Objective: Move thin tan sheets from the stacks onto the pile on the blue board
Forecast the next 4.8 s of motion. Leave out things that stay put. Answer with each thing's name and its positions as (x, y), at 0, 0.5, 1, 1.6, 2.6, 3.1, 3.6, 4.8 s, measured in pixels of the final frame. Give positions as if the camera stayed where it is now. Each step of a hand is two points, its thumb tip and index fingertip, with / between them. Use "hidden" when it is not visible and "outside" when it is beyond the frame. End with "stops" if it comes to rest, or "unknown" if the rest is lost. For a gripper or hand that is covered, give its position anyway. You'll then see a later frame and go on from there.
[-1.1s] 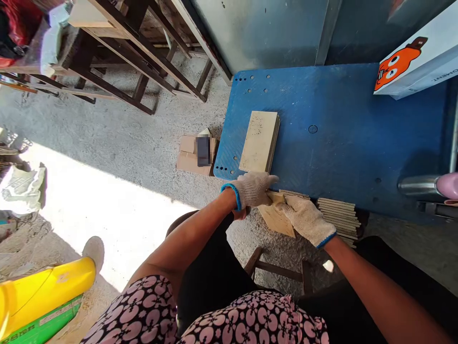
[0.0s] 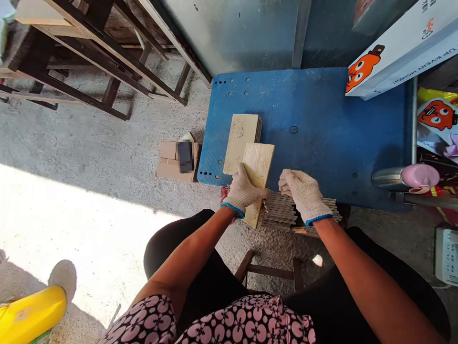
thin tan sheet: (255, 182) (239, 147) (241, 143) stops
thin tan sheet: hidden hidden hidden hidden hidden hidden (250, 233) (268, 190)
left hand: (269, 193)/(241, 165) (252, 156)/(225, 133) (255, 151)/(227, 130) (243, 194)/(229, 177) (245, 218)/(243, 197) unknown
right hand: (283, 171)/(280, 181) (275, 178)/(277, 191) (276, 182)/(279, 196) (274, 181)/(279, 194) (274, 187)/(277, 196) (274, 191)/(278, 201) (256, 237)/(260, 228) (279, 186)/(279, 194)

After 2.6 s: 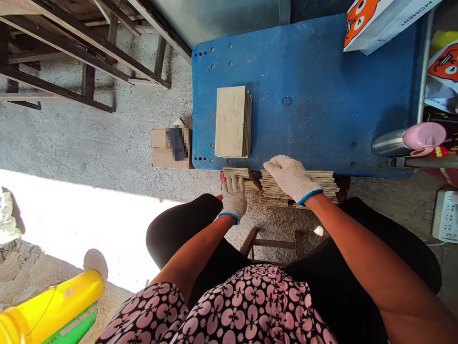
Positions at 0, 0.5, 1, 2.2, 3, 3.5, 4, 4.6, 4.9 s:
thin tan sheet: hidden hidden (243, 210) (259, 166) (225, 124) (228, 118) (228, 115) (228, 120) (228, 120)
right hand: (265, 164)/(270, 173) (266, 168)/(271, 178) (252, 214)/(256, 206) (270, 163)/(271, 171) (272, 148)/(271, 161) (272, 152)/(271, 164) (271, 152)/(273, 166) (270, 155)/(272, 169) (268, 156)/(273, 169)

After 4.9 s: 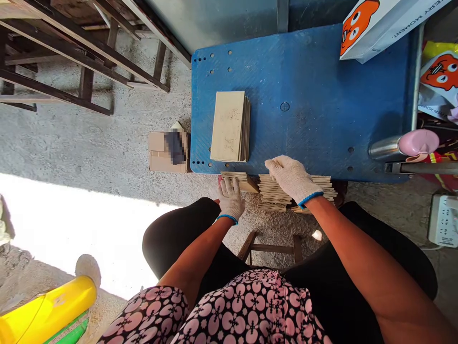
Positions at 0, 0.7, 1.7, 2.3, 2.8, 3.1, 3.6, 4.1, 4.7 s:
thin tan sheet: hidden (246, 196) (257, 177) (260, 159) (225, 125) stops
left hand: (242, 200)/(233, 179) (237, 203)/(238, 200) (247, 186)/(222, 155) (268, 183)/(240, 150) (243, 139)/(209, 120) unknown
right hand: (266, 161)/(271, 175) (259, 179)/(266, 186) (259, 175)/(258, 177) (263, 159)/(266, 167) (262, 162)/(267, 175) (261, 164)/(270, 176) (260, 169)/(271, 180) stops

